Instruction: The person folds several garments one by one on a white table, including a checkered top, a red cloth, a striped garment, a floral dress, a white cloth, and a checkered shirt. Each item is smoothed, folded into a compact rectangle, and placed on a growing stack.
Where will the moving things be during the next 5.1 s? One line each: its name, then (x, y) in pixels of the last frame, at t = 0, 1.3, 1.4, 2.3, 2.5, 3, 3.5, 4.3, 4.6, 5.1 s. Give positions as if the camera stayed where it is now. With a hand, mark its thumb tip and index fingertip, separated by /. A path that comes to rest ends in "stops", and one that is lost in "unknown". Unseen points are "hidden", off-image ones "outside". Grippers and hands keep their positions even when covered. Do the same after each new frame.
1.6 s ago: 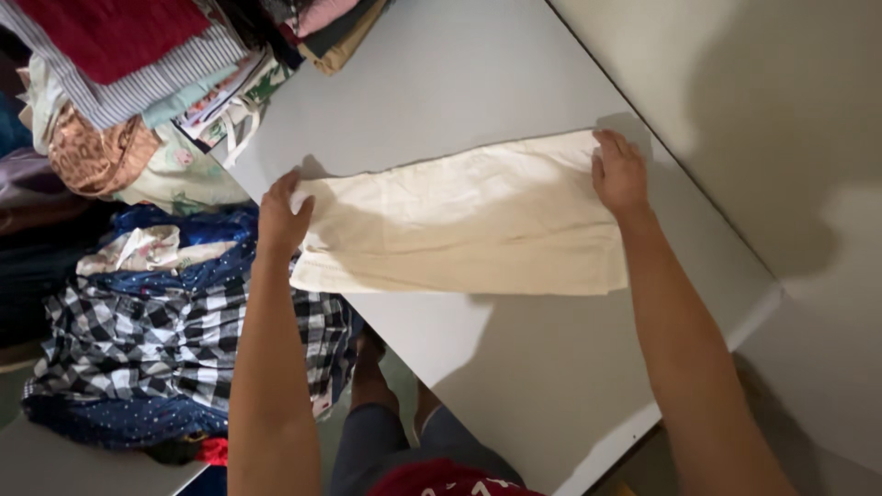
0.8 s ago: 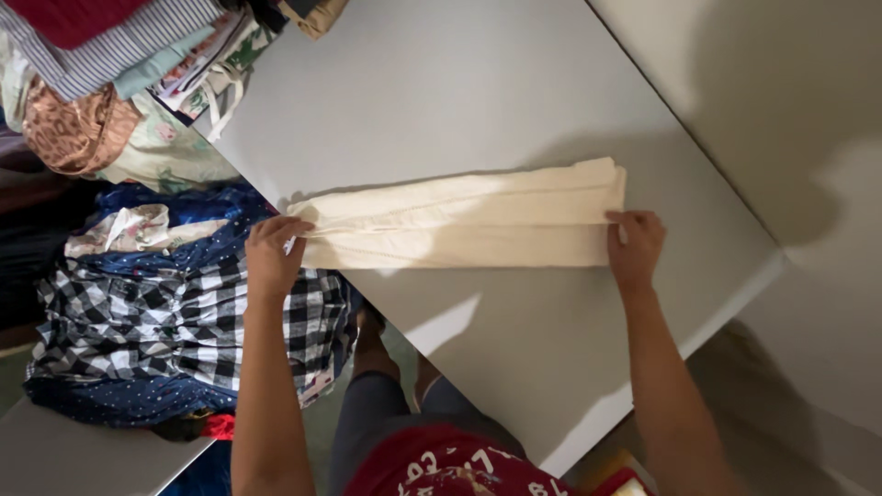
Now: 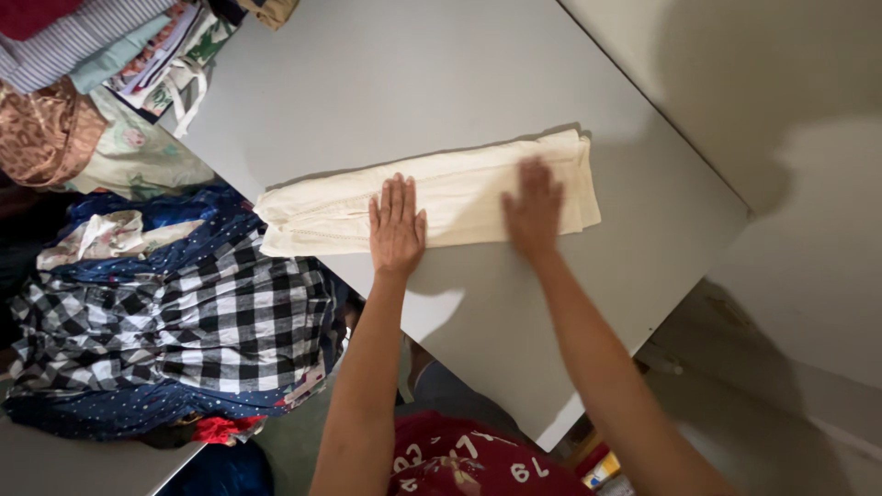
cream cloth garment: (441, 200) (405, 212) (402, 216) (419, 219) (370, 224) (360, 225) (369, 221) (307, 258) (241, 192) outside
left hand: (422, 212)/(409, 180) (439, 208)/(432, 193) (440, 209)/(429, 193) (335, 220)/(336, 205) (304, 216)/(326, 204) (336, 217)/(340, 205) (334, 226)/(332, 220) (292, 252)/(318, 242) (230, 195)/(256, 180) outside
right hand: (504, 195)/(524, 160) (465, 214)/(477, 181) (457, 222)/(472, 185) (500, 203)/(507, 176) (408, 215)/(416, 175) (384, 243)/(387, 207) (406, 216)/(425, 197) (360, 290)/(360, 243) (324, 205)/(327, 178) outside

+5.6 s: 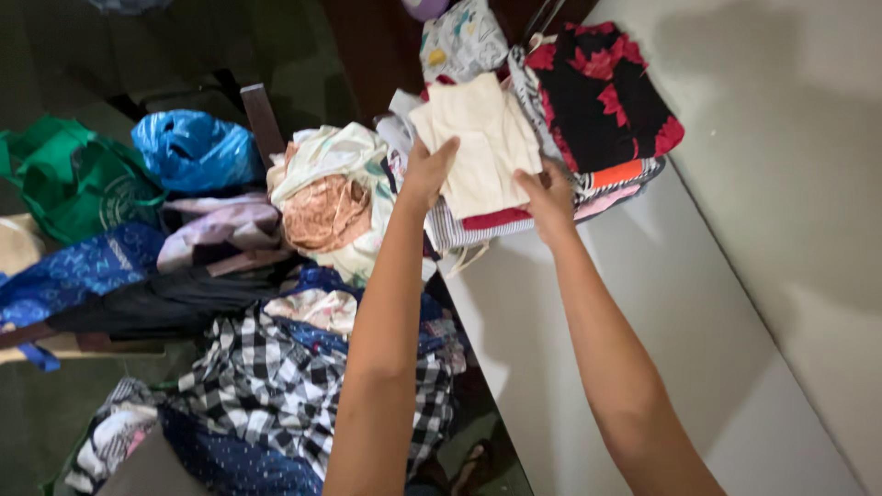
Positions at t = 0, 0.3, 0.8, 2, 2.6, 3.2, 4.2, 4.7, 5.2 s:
cream cloth garment: (477, 145) (372, 93) stops
black-and-white checkered dress: (296, 386) (296, 386) (296, 386) (410, 361) (589, 274) (582, 320) (581, 328) (573, 309) (563, 302)
left hand: (456, 140)/(447, 122) (421, 163)/(405, 143) (344, 346)/(352, 340) (331, 409)/(311, 383) (462, 284)/(474, 272) (510, 323)/(518, 301) (546, 277)/(531, 245) (594, 364)/(590, 322) (437, 337)/(449, 309)
right hand: (518, 172)/(529, 155) (544, 177)/(548, 166) (393, 350)/(394, 345) (506, 368)/(507, 344) (796, 414)/(808, 391) (658, 390)/(663, 384) (652, 325)/(664, 304) (602, 374)/(628, 348) (652, 422)/(686, 402)

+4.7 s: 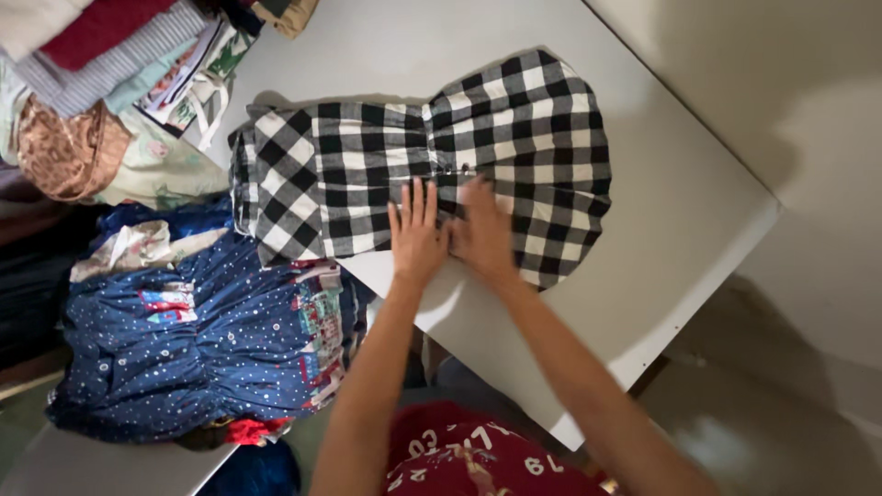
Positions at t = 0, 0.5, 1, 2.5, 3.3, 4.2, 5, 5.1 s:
black-and-white checkered dress: (430, 172) (415, 172) (417, 167) (435, 189) (442, 187) (451, 204) (438, 204) (440, 203)
left hand: (447, 219)/(425, 180) (289, 266)/(284, 234) (280, 246)/(283, 242) (401, 252)/(396, 215) (296, 219)/(269, 186) (284, 195)/(283, 182) (360, 192)/(333, 171) (395, 196)/(376, 165)
right hand: (457, 225)/(469, 188) (518, 247)/(540, 214) (533, 265)/(529, 253) (457, 235)/(470, 198) (578, 218)/(599, 197) (589, 137)/(586, 133) (565, 207)/(579, 206) (548, 204)/(570, 191)

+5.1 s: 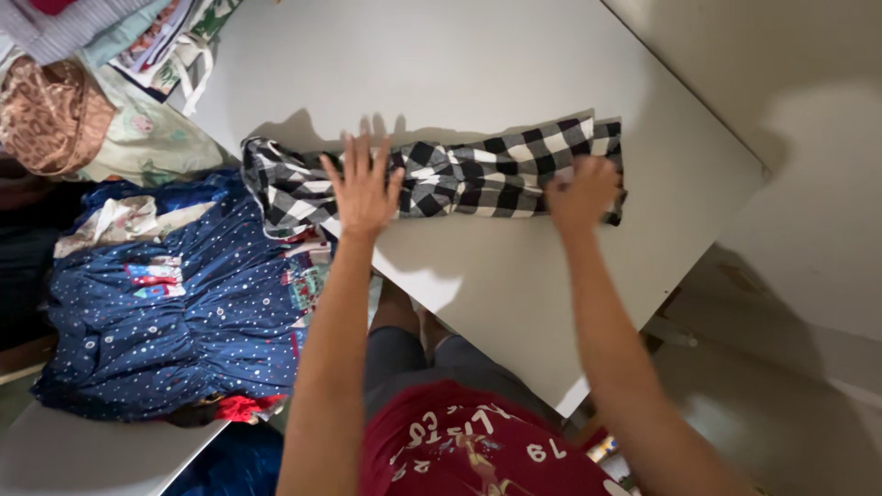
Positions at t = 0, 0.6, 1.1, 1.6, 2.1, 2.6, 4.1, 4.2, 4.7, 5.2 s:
black-and-white checkered dress: (444, 179) (459, 176) (458, 178) (407, 182) (398, 183) (420, 185) (414, 209) (416, 204) (417, 195) (400, 172)
left hand: (399, 169)/(380, 137) (418, 170)/(401, 138) (539, 203)/(541, 162) (468, 162)/(468, 160) (470, 197)/(465, 164) (423, 190)/(429, 158) (379, 214)/(354, 193) (399, 220)/(380, 189) (418, 238)/(381, 208) (335, 182)/(372, 182)
right hand: (555, 179)/(577, 166) (581, 174)/(614, 147) (599, 190)/(619, 204) (495, 214)/(500, 179) (476, 193)/(492, 161) (526, 168)/(531, 163) (420, 216)/(425, 175) (423, 216)/(429, 175) (470, 173)/(482, 157) (446, 247)/(405, 237)

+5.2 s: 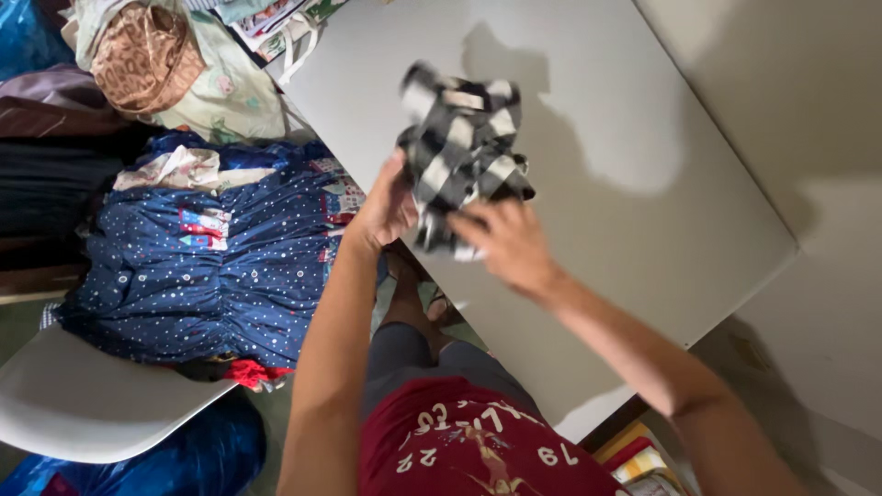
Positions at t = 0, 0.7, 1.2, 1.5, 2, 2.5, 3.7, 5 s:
black-and-white checkered dress: (462, 158) (443, 202) (439, 204) (442, 201) (437, 78) outside outside outside
left hand: (397, 155)/(427, 165) (423, 216)/(404, 213) (398, 197)/(386, 192) (432, 181)/(413, 183) (361, 24)/(405, 30) outside outside (190, 250)/(181, 233)
right hand: (487, 239)/(452, 220) (488, 212)/(500, 198) (483, 208)/(489, 206) (467, 191)/(470, 191) (463, 49)/(462, 60) outside outside (223, 197)/(215, 187)

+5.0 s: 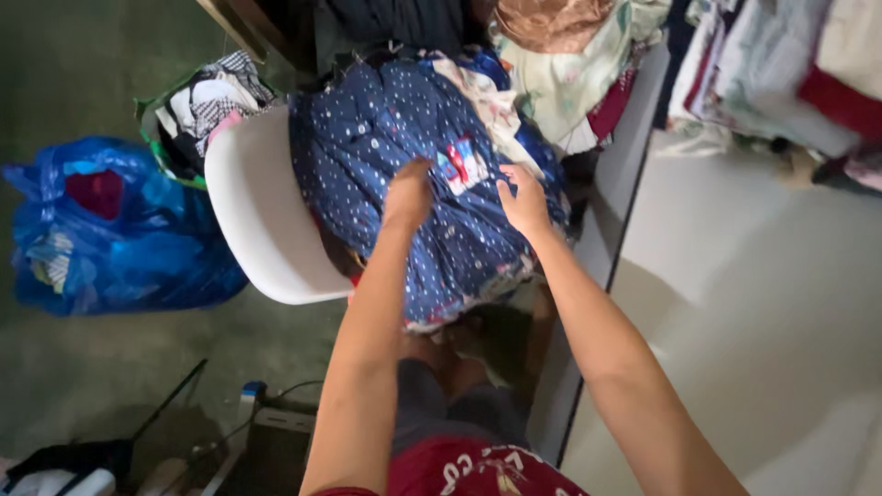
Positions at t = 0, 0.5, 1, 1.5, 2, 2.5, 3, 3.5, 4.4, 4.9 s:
navy polka-dot dress: (420, 200) (420, 200) (424, 226) (535, 249) outside (669, 344) (669, 345) (651, 345) (652, 375) (662, 359)
left hand: (422, 180)/(430, 161) (470, 138)/(490, 125) (360, 125)/(360, 127) (443, 100)/(437, 105) (854, 308)/(870, 295) (587, 292)/(631, 288) (620, 341)/(629, 342) (700, 350)/(728, 326) (701, 365)/(728, 335) (647, 400)/(670, 369)
right hand: (500, 182)/(503, 168) (497, 196)/(515, 180) (509, 261)/(526, 235) (664, 388)/(666, 351) outside (598, 460)/(622, 454) (598, 468)/(608, 466) (733, 444)/(746, 469) outside outside

